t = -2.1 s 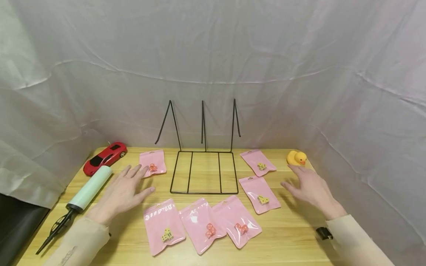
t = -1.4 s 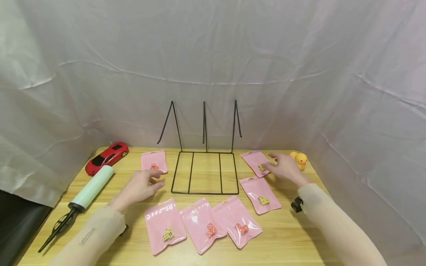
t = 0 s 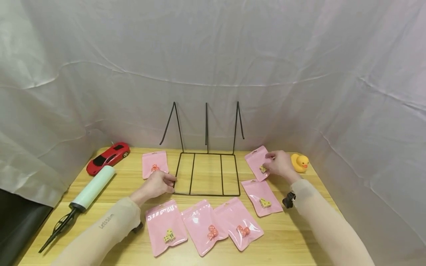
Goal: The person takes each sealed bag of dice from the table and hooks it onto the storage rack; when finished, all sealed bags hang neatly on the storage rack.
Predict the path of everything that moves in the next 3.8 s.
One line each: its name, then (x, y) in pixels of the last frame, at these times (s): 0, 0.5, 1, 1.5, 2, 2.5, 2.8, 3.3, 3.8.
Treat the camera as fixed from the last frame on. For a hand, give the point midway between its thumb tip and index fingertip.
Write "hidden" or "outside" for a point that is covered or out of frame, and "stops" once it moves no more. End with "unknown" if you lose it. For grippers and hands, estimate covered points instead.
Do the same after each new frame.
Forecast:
pink bag with yellow dice: (260, 163) (261, 161) (263, 161) (264, 159) (263, 161) (258, 164) (253, 166) (249, 162) (248, 157)
right hand: (265, 160) (268, 158) (273, 159) (274, 160) (275, 164) (274, 171) (270, 173) (266, 169) (264, 164)

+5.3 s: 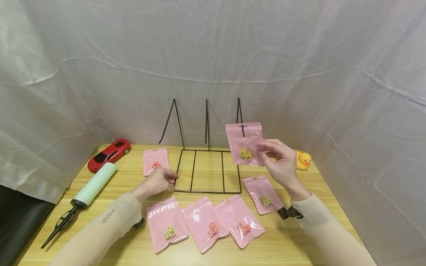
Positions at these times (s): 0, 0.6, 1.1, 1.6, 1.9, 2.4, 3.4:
pink bag with yellow dice: (245, 144) (244, 139) (243, 135) (243, 130) (242, 128) (242, 124) (240, 119)
right hand: (259, 149) (258, 144) (256, 138) (255, 134) (254, 131) (253, 126) (251, 123)

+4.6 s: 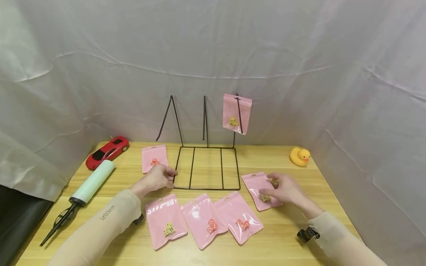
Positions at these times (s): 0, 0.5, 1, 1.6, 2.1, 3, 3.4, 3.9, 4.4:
pink bag with yellow dice: (262, 191) (265, 191) (265, 189) (270, 185) (269, 181) (263, 172) (261, 169) (256, 167) (251, 164)
right hand: (265, 184) (265, 189) (268, 184) (275, 176) (276, 174) (270, 167) (271, 165) (269, 165) (265, 163)

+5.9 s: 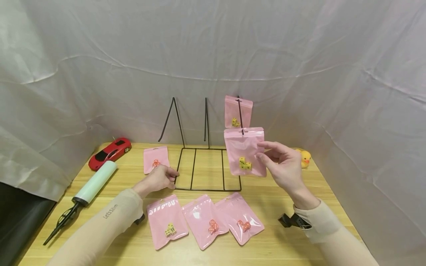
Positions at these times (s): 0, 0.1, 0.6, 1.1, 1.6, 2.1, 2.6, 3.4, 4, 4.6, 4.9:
pink bag with yellow dice: (245, 152) (245, 152) (243, 148) (243, 143) (243, 139) (240, 132) (240, 126) (239, 121) stops
right hand: (260, 151) (260, 151) (258, 147) (256, 141) (255, 136) (251, 128) (250, 122) (249, 118) (249, 143) (240, 206) (241, 214)

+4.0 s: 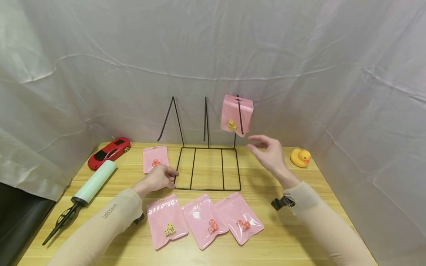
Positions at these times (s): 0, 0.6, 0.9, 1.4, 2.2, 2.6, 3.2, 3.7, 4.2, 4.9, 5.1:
pink bag with red dice: (240, 218) (240, 218) (237, 218) (241, 216) (250, 210) (246, 202) (241, 189) (236, 182) (228, 178) (214, 169) (211, 165)
right hand: (249, 143) (240, 205) (241, 213) (246, 211) (252, 196) (251, 190) (249, 180) (248, 176) (242, 174) (230, 166) (228, 162)

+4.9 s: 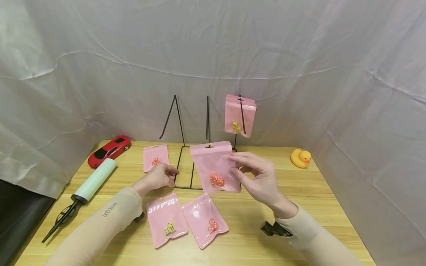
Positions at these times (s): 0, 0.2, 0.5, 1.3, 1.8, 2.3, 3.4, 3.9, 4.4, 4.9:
pink bag with red dice: (215, 168) (213, 165) (210, 162) (209, 154) (209, 149) (209, 146) (209, 135) (209, 129) (209, 123) (208, 120)
right hand: (231, 165) (229, 161) (227, 158) (225, 152) (224, 147) (224, 144) (222, 134) (222, 127) (221, 122) (220, 120)

